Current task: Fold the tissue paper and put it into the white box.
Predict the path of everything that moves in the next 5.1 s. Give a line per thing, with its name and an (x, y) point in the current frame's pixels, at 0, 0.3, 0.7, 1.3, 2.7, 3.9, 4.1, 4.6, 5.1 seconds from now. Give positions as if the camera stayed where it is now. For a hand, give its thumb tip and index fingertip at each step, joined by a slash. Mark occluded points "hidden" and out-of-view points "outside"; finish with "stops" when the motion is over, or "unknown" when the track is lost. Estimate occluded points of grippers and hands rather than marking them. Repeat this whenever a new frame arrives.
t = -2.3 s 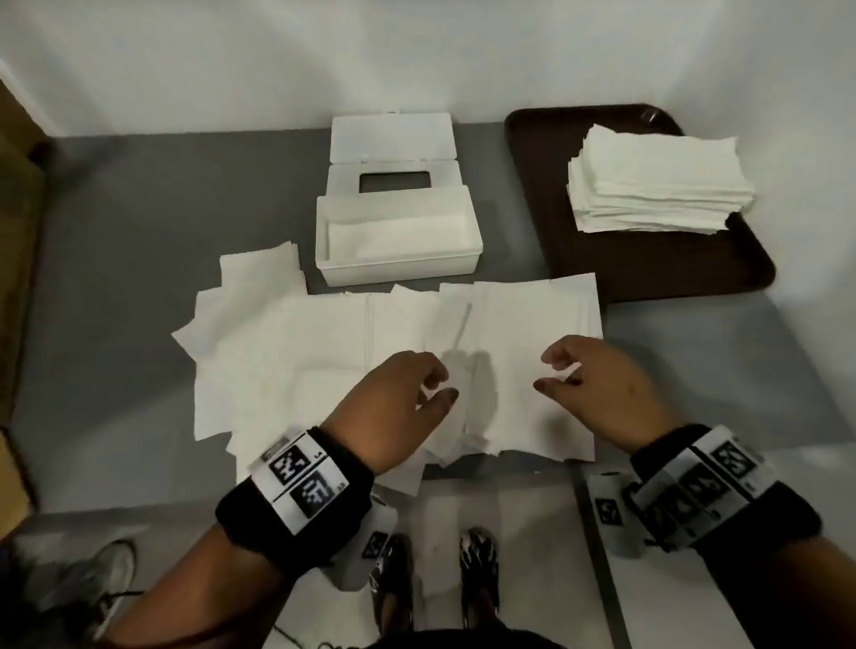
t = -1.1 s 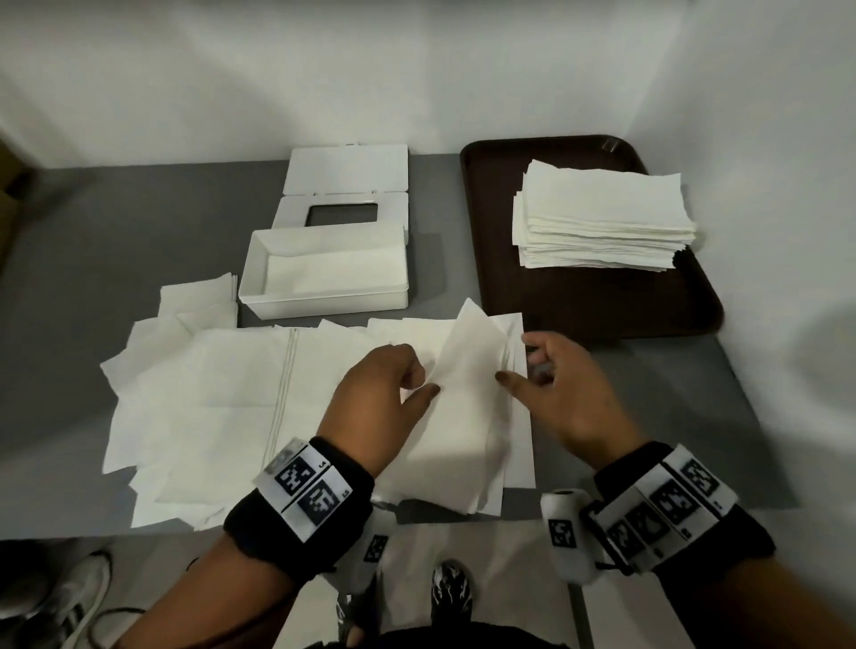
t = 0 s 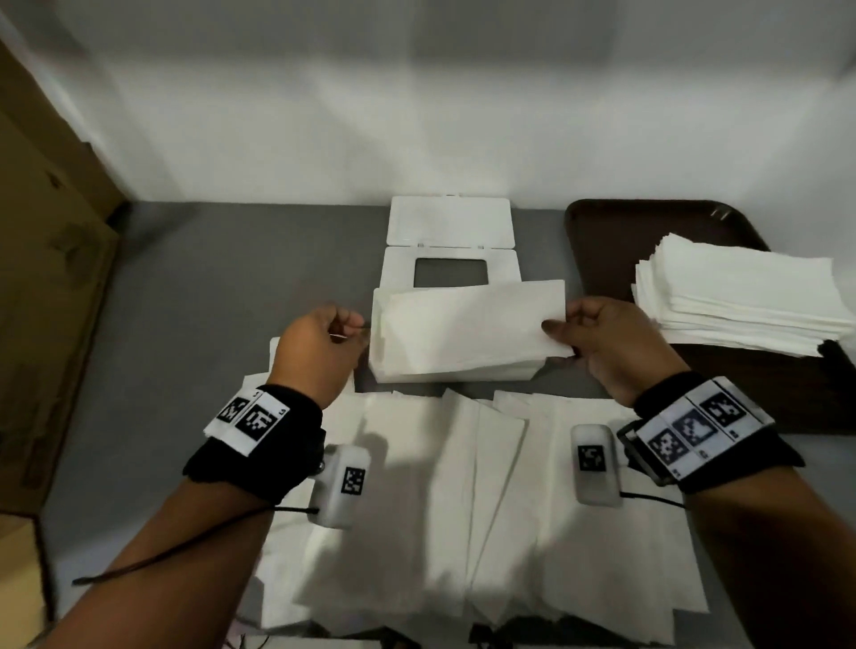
white tissue sheet: (471, 327) (454, 323) (449, 327) (457, 341) (457, 341) hidden hidden hidden hidden
white tissue sheet: (609, 522) (609, 522) (609, 522) (609, 522) (650, 454) (455, 323) (453, 325) (457, 335) (457, 335)
left hand: (365, 329)/(363, 325) (370, 350)/(369, 340) (368, 343)/(363, 334) (545, 444)/(533, 447) (608, 465)/(589, 435) (368, 354)/(367, 339) (370, 353)/(369, 339) (418, 351)/(410, 352) (566, 477)/(543, 456)
right hand: (544, 326)/(543, 321) (518, 321)/(519, 316) (503, 318)/(514, 316) (639, 457)/(654, 468) (683, 419)/(667, 403) (518, 320)/(518, 315) (509, 321)/(511, 316) (555, 335)/(566, 326) (641, 486)/(666, 504)

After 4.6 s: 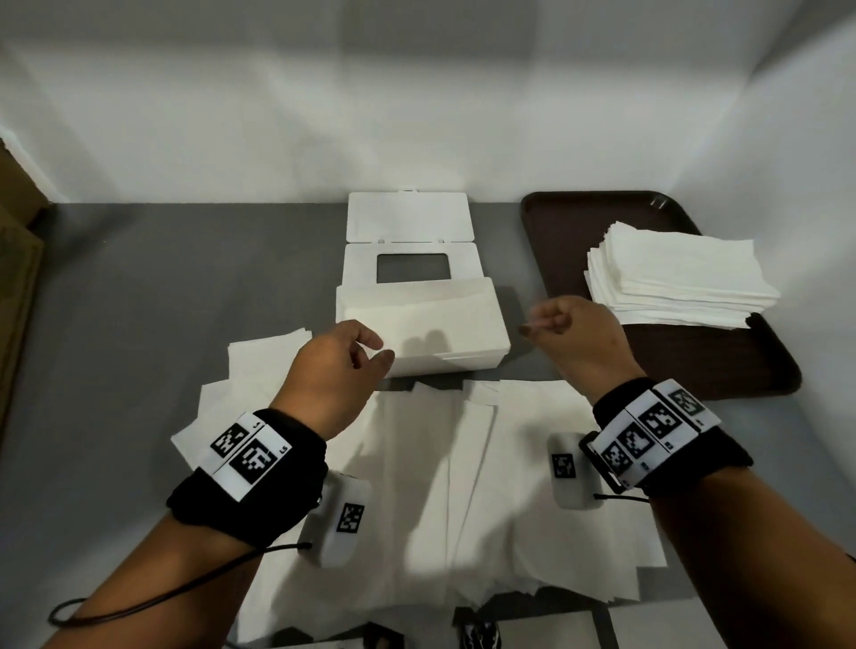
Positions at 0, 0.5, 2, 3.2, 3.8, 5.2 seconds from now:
white tissue sheet: (568, 515) (568, 515) (604, 484) (426, 308) (417, 321) (432, 330)
white tissue sheet: hidden hidden hidden (576, 506) (576, 506) (547, 470)
left hand: (388, 346)/(380, 347) (538, 457)/(515, 440) (596, 434)/(572, 436) (351, 301)/(332, 287) (335, 338)/(334, 326) (526, 477)/(516, 438)
right hand: (519, 323)/(529, 314) (606, 459)/(629, 473) (651, 400)/(645, 402) (495, 307)/(494, 301) (472, 304)/(477, 301) (581, 455)/(602, 465)

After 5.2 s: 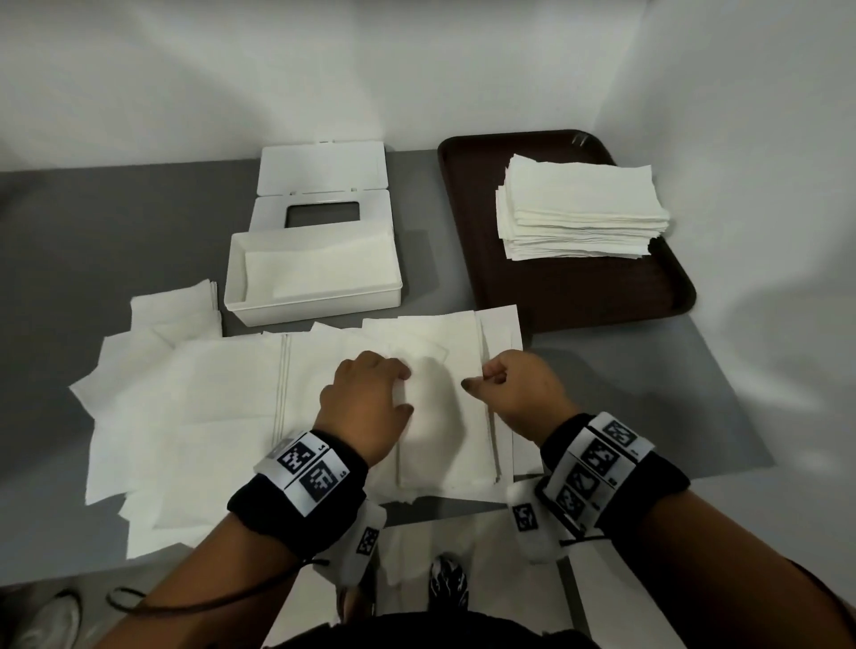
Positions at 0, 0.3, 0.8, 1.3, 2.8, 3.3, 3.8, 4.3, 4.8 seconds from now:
white tissue sheet: (445, 399) (442, 397) (485, 351) (443, 314) (305, 255) (307, 264) stops
left hand: (411, 401)/(406, 367) (405, 395)/(405, 371) (426, 343)/(434, 361) (398, 311)/(405, 310) (232, 276)/(231, 270) (228, 279)/(226, 277) (192, 368)/(184, 361) (190, 405)/(172, 412) (192, 404)/(191, 407)
right hand: (465, 378)/(490, 387) (459, 374)/(471, 378) (514, 335)/(510, 336) (460, 277)/(479, 253) (368, 249)/(370, 244) (382, 251)/(400, 233) (293, 366)/(303, 369) (260, 382)/(288, 397) (244, 391)/(275, 396)

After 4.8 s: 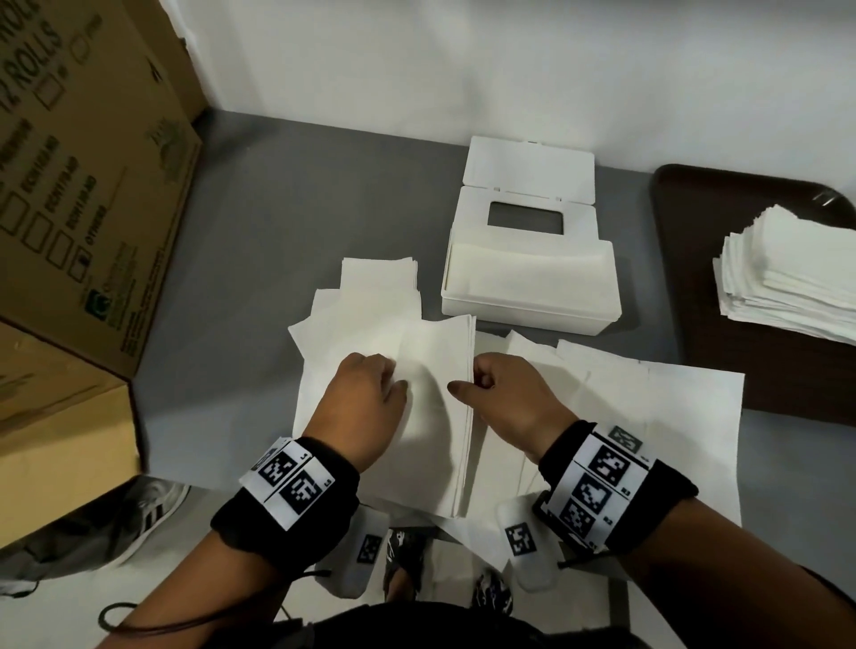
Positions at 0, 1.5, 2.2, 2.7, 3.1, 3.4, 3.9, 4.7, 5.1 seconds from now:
white tissue sheet: (425, 415) (474, 404) (501, 330) (533, 292) (540, 261) (527, 268) stops
left hand: (400, 379)/(394, 380) (457, 314)/(449, 301) (427, 273)/(430, 292) (427, 264)/(426, 279) (441, 274)/(440, 266) (444, 278)/(443, 269) (445, 277)/(447, 267) (455, 356)/(444, 361) (469, 395)/(444, 398)
right hand: (450, 383)/(481, 397) (487, 390)/(473, 382) (550, 353)/(537, 339) (598, 312)/(590, 300) (603, 274)/(604, 265) (584, 270)/(588, 264) (553, 294)/(557, 263) (537, 374)/(551, 381) (525, 389)/(549, 414)

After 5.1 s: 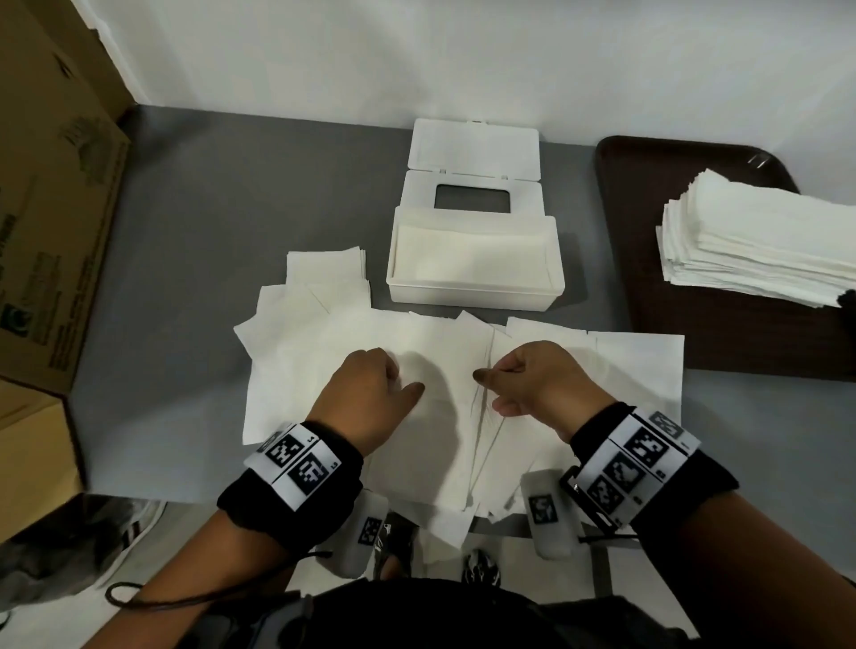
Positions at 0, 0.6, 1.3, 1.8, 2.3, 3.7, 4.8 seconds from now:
white tissue sheet: (428, 415) (435, 410) (480, 376) (485, 381) (476, 373) (511, 247) (475, 222)
left hand: (420, 380)/(395, 386) (426, 372)/(399, 363) (449, 335)/(430, 371) (429, 330)/(418, 359) (427, 325)/(450, 337) (448, 303)/(439, 285) (395, 260)/(386, 251)
right hand: (473, 369)/(501, 392) (459, 373)/(467, 382) (512, 337)/(492, 326) (525, 336)/(522, 335) (498, 341)/(495, 343) (569, 232)/(561, 216) (528, 243)/(532, 235)

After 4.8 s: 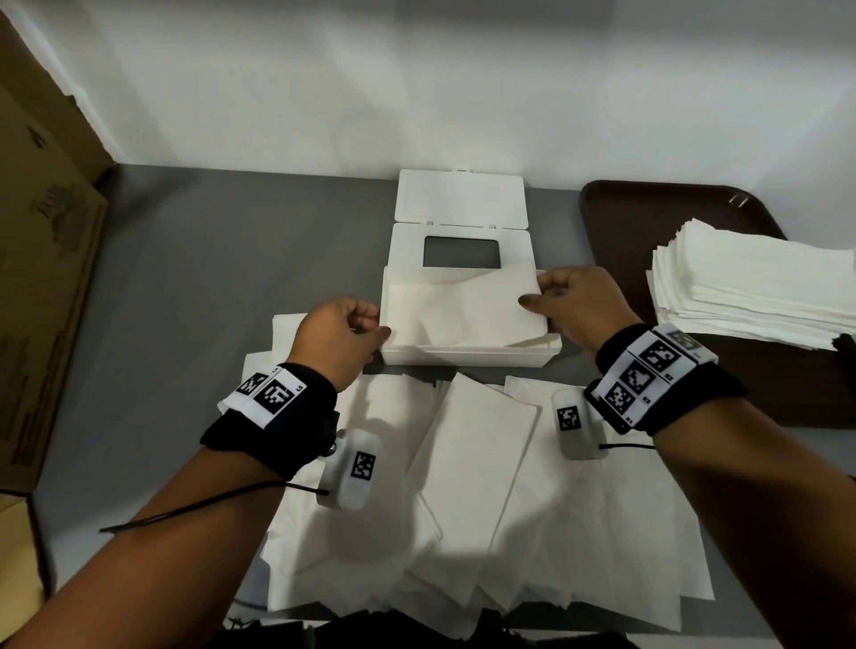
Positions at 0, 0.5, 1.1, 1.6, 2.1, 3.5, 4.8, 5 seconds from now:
white tissue sheet: (471, 312) (492, 367) (492, 367) (492, 367) (492, 367) hidden hidden hidden
white tissue sheet: (475, 475) (475, 475) (476, 494) (506, 451) (528, 371) (466, 312) (484, 330) (484, 330)
white tissue sheet: hidden hidden hidden hidden hidden (484, 485) (529, 483) (547, 472)
left hand: (386, 325)/(376, 315) (426, 396)/(418, 397) (453, 452)/(429, 415) (484, 426)/(466, 396) (437, 385)/(446, 378) (382, 326)/(369, 311) (522, 485)/(476, 431) (534, 470)/(485, 427)
right hand: (522, 300)/(525, 291) (543, 402)/(547, 408) (502, 433)/(525, 454) (530, 398)/(515, 379) (610, 359)/(606, 345) (532, 309)/(546, 300) (563, 427)/(563, 427) (588, 417)/(583, 420)

